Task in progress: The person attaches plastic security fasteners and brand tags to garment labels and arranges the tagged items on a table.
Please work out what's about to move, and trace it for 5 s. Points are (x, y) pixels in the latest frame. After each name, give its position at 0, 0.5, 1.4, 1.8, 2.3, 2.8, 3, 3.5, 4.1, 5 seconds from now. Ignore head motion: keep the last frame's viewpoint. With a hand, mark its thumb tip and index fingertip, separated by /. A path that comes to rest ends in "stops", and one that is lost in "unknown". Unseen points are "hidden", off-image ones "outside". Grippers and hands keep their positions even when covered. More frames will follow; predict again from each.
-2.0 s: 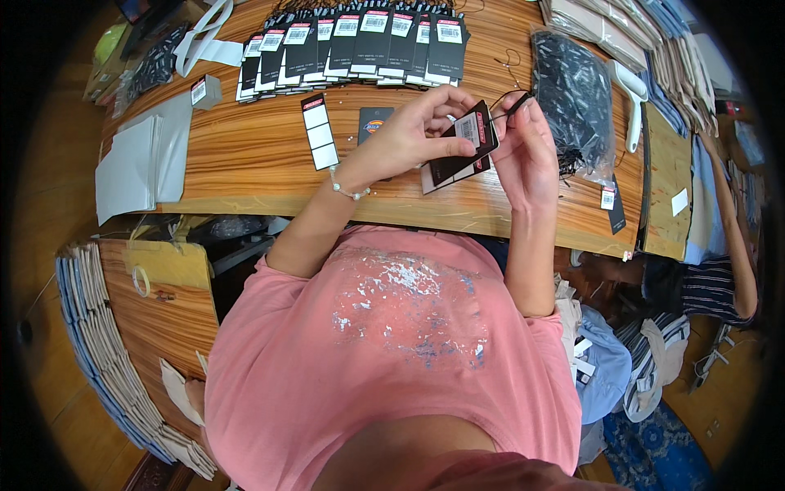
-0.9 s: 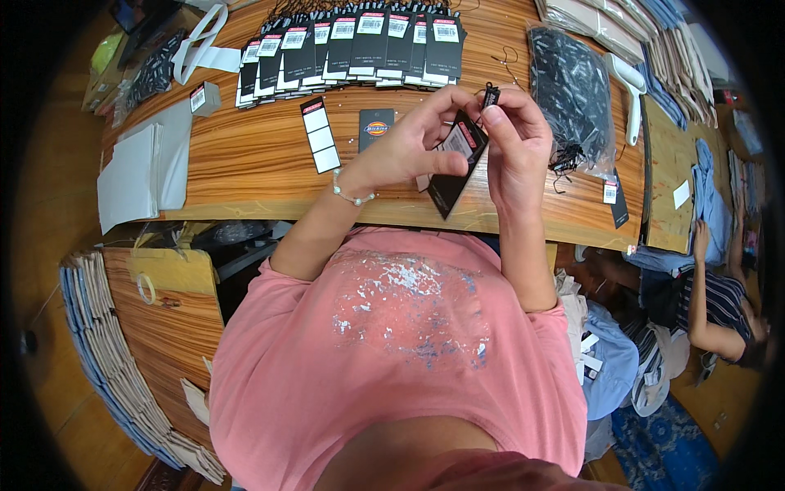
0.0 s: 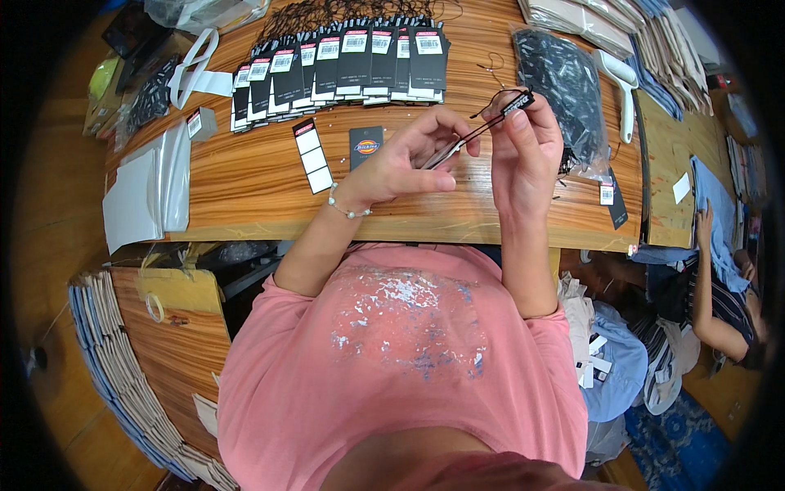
black hang tag bundle with cord: (444, 155) (415, 184) (317, 69) (320, 77) (308, 75) stops
black Dickies logo tag: (365, 146) (365, 146) (365, 146) (365, 146) (365, 146) (365, 146) (367, 167) (422, 169) (422, 167) (415, 169)
small barcode tag: hidden hidden (444, 133) (444, 133) (444, 133) (446, 137) (446, 142) (411, 148) (405, 141) (400, 142)
left hand: (455, 185)/(470, 136) (437, 157)/(446, 139) (314, 41)/(316, 33) (308, 51)/(304, 36) (354, 161)/(348, 131) (367, 167)/(355, 130) (368, 158)/(359, 131) (403, 147)/(399, 119) (396, 140)/(394, 117) (391, 142)/(390, 118)
right hand: (507, 115)/(514, 97) (483, 105)/(484, 81) outside outside (403, 48)/(410, 67) (447, 142)/(456, 120) (446, 141)/(452, 126) (468, 154)/(476, 132) (544, 178)/(561, 174) (558, 189)/(555, 180)

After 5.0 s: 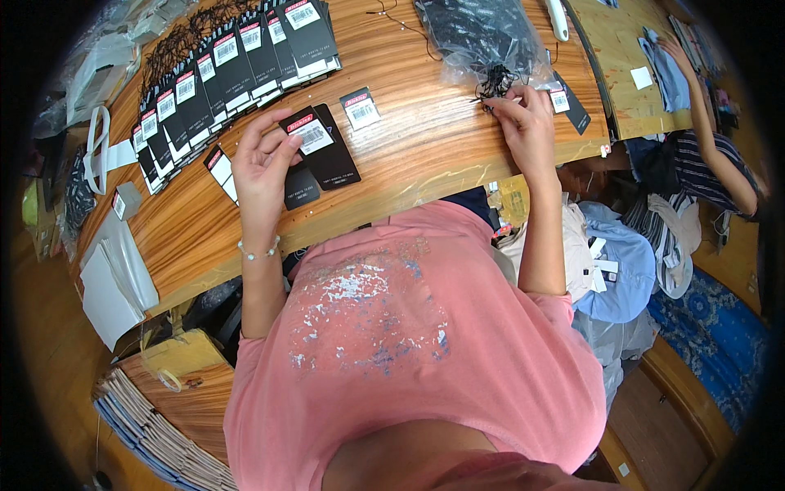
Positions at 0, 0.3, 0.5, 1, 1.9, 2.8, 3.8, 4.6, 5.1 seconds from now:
black Dickies logo tag: (329, 157) (327, 157) (328, 155) (375, 182) (357, 200) (309, 109) (342, 108) (347, 98) (341, 124)
small barcode tag: (308, 131) (306, 133) (309, 133) (372, 166) (362, 184) (278, 93) (336, 95) (343, 99) (340, 110)
black cord fastener with plastic seal: (489, 104) (489, 100) (523, 76) (473, 89) (371, 130) (445, 90) (398, 110) (375, 133) (366, 140)
left hand: (297, 136)/(287, 112) (296, 137)/(286, 113) (299, 138)/(290, 113) (352, 162)/(363, 147) (352, 180)/(361, 168) (262, 99)/(253, 77) (331, 101)/(313, 79) (336, 113)/(332, 91) (336, 118)/(328, 95)
right hand: (503, 112)/(496, 103) (500, 104)/(501, 96) (531, 77)/(537, 70) (395, 89)/(389, 73) (421, 26)/(408, 19) (482, 45)/(474, 28) (363, 97)/(370, 78) (358, 101)/(370, 78) (355, 100)/(368, 78)

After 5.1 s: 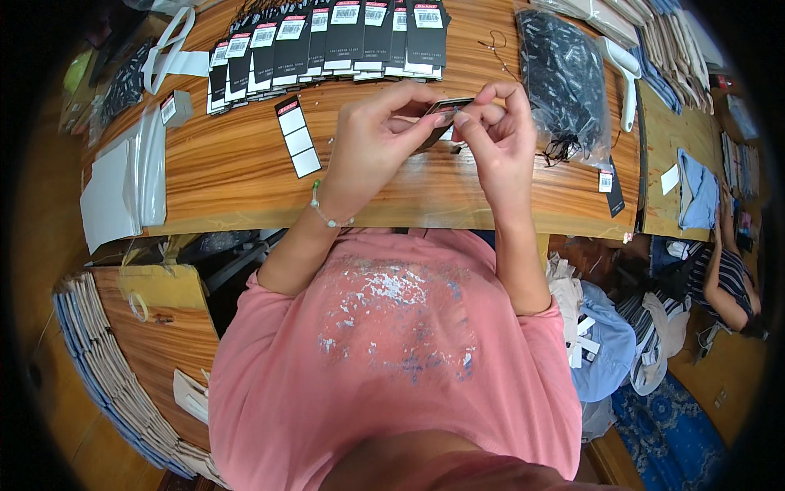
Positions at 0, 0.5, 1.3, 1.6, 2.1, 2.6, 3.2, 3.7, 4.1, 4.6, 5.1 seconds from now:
black Dickies logo tag: (439, 126) (428, 115) (452, 83) (436, 102) (448, 85) (418, 130) (452, 112) (452, 153) (430, 170) (448, 189) (453, 186)
small barcode tag: (445, 114) (446, 91) (449, 85) (442, 92) (446, 87) (436, 115) (444, 136) (450, 153) (437, 155) (443, 170) (445, 167)
black cord fastener with plastic seal: (456, 150) (458, 134) hidden hidden (455, 132) (458, 138) (459, 112) (464, 141) (444, 155) (449, 170) (448, 160)
left hand: (439, 119)/(440, 97) (438, 90)/(439, 67) (441, 98)/(447, 76) (440, 99)/(442, 79) (445, 98)/(447, 79) (429, 108)/(433, 89) (432, 117)/(447, 102) (421, 145)/(437, 136) (432, 150)/(439, 131) (292, 124)/(270, 104) (285, 139)/(266, 119)
right hand: (462, 112)/(481, 99) (468, 94)/(489, 79) (463, 92)/(482, 75) (460, 92)/(479, 74) (459, 89)/(469, 71) (458, 117)/(462, 89) (463, 117)/(458, 103) (503, 92)/(495, 88) (553, 99)/(542, 88) (472, 114)/(463, 107) (443, 110)/(435, 101)

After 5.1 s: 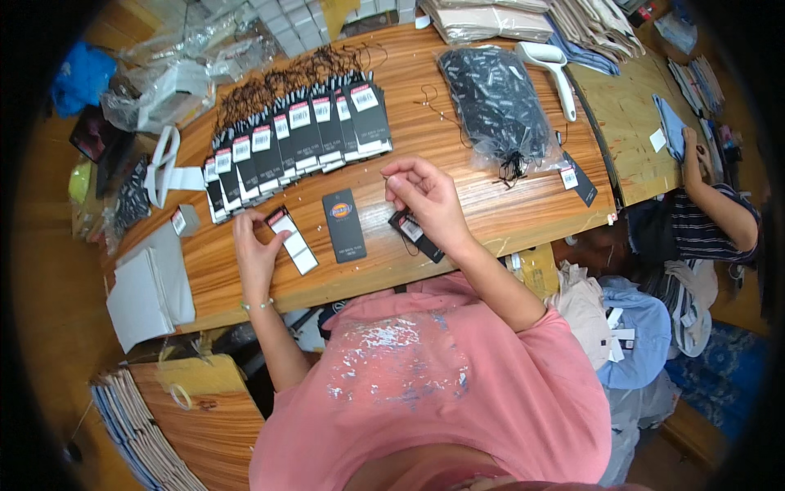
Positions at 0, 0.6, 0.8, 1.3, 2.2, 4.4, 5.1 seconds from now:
black Dickies logo tag: (421, 241) (427, 240) (427, 238) (425, 237) (424, 236) (411, 212) (417, 197)
black cord fastener with plastic seal: (411, 221) (424, 221) (425, 219) (422, 218) (413, 221) (397, 191) (384, 179)
long white-paneled tag with red top: (292, 241) (387, 203) (395, 205) (395, 209) (362, 172) (411, 201) (399, 230)
left hand: (284, 233)/(265, 220) (382, 183)/(381, 168) (396, 186)/(392, 169) (400, 189)/(401, 171) (394, 199)/(403, 188) (391, 198)/(390, 175) (382, 189)/(384, 168)
right hand: (394, 182)/(386, 176) (415, 182)/(423, 173) (424, 178)/(429, 174) (416, 175)/(422, 168) (423, 169)/(410, 170) (523, 150)/(513, 141) (468, 160)/(460, 138)

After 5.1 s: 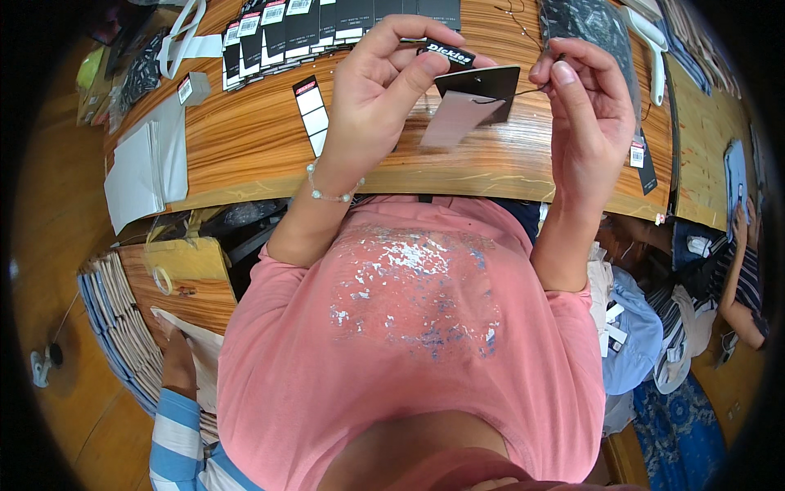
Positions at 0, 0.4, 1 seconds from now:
black Dickies logo tag: (488, 88) (471, 73) (484, 78)
black cord fastener with plastic seal: (449, 54) (434, 45) (442, 51)
long white-paneled tag with red top: (456, 119) (493, 131) (485, 95)
right hand: (562, 72)/(559, 44) (541, 82)/(544, 60) (520, 69)/(539, 50)

